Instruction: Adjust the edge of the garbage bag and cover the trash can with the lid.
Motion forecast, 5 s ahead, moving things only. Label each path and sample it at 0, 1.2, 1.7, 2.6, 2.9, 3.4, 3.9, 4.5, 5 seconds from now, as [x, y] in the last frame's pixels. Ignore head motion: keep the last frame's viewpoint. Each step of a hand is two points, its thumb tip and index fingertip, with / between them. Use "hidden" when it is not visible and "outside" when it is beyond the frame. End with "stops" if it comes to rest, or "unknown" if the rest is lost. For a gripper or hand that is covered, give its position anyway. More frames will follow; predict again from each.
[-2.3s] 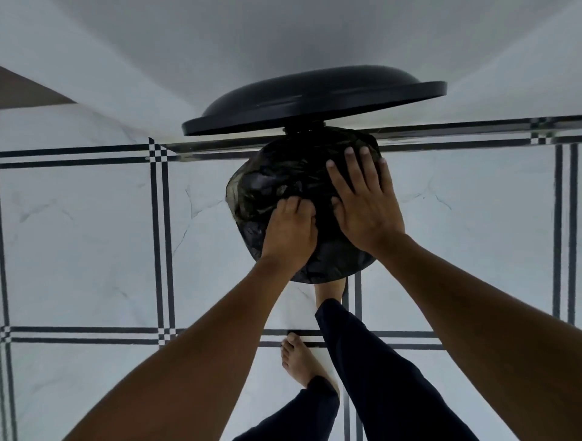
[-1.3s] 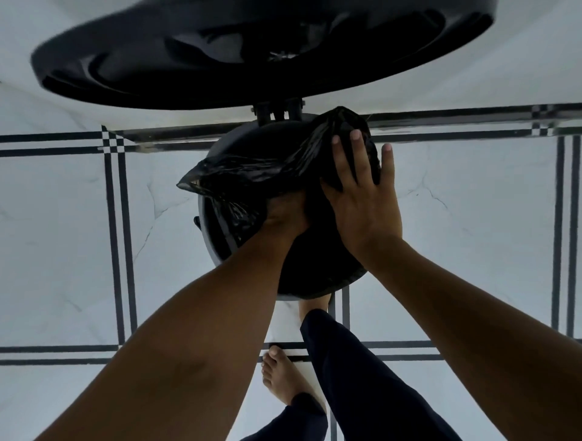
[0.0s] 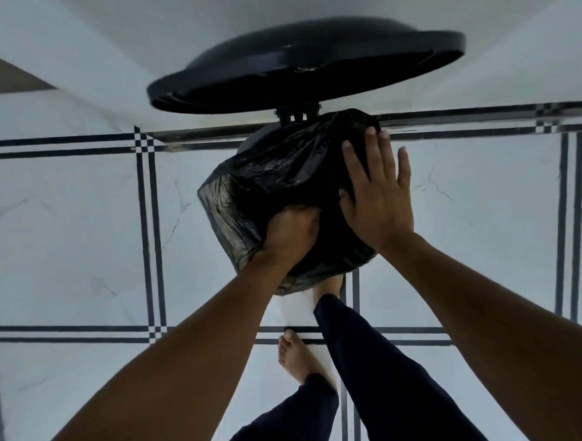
black garbage bag: [296, 194] [296, 172] [305, 191] [312, 194] [311, 194] [312, 196] [309, 192] stops
left hand: [311, 217]/[317, 214] [226, 172]/[234, 137] [234, 222]/[230, 222] [263, 262]/[266, 252] [233, 238]/[257, 236] [232, 241]/[252, 241] [230, 228]/[249, 217] [219, 198]/[229, 201] [243, 146]/[245, 137]
right hand: [346, 186]/[355, 141] [343, 143]/[364, 112] [384, 193]/[397, 159] [393, 243]/[386, 243] [392, 226]/[376, 225] unknown

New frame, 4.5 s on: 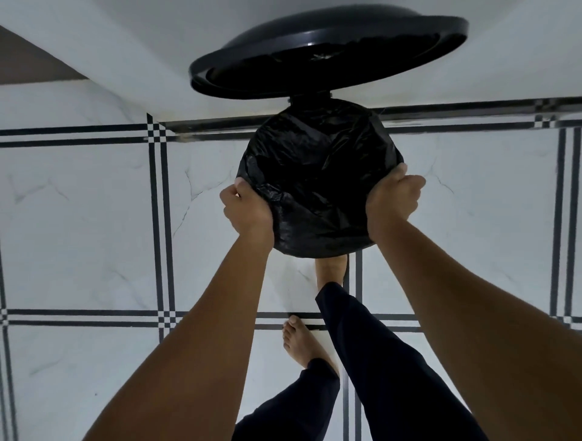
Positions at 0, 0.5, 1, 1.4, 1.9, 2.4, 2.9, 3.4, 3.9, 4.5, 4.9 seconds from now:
black garbage bag: [319, 177] [313, 169] [314, 158] [322, 169] [322, 168] [311, 171] [315, 181] [319, 179] [327, 183] [336, 201] [336, 201]
left hand: [235, 181]/[244, 185] [259, 133]/[260, 125] [338, 192]/[334, 182] [335, 208]/[311, 190] [323, 199]/[316, 167] [313, 189]/[324, 182] [238, 176]/[254, 182] [230, 137]/[242, 153] [253, 208]/[267, 200] [246, 234]/[258, 235] [280, 133]/[284, 124]
right hand: [407, 167]/[397, 181] [361, 131]/[370, 116] [352, 127]/[377, 101] [349, 134]/[378, 103] [355, 135]/[378, 105] [362, 135]/[389, 99] [392, 151]/[389, 155] [396, 133]/[400, 127] [369, 198]/[405, 197] [401, 223]/[388, 229] [337, 128]/[343, 99]

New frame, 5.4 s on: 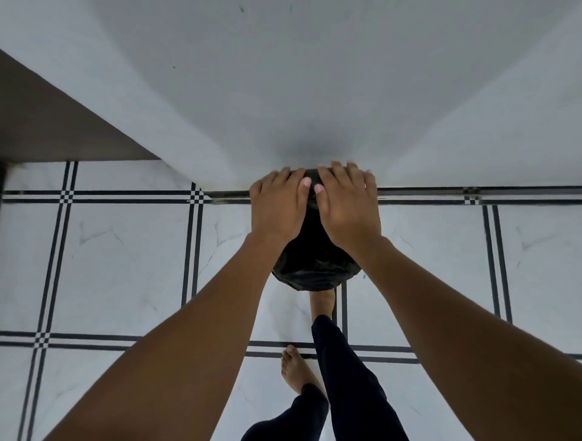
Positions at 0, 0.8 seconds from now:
round black trash can lid: [312, 176] [313, 228]
left hand: [301, 178]/[301, 172] [305, 270]/[299, 248]
right hand: [324, 185]/[327, 168] [321, 275]/[323, 254]

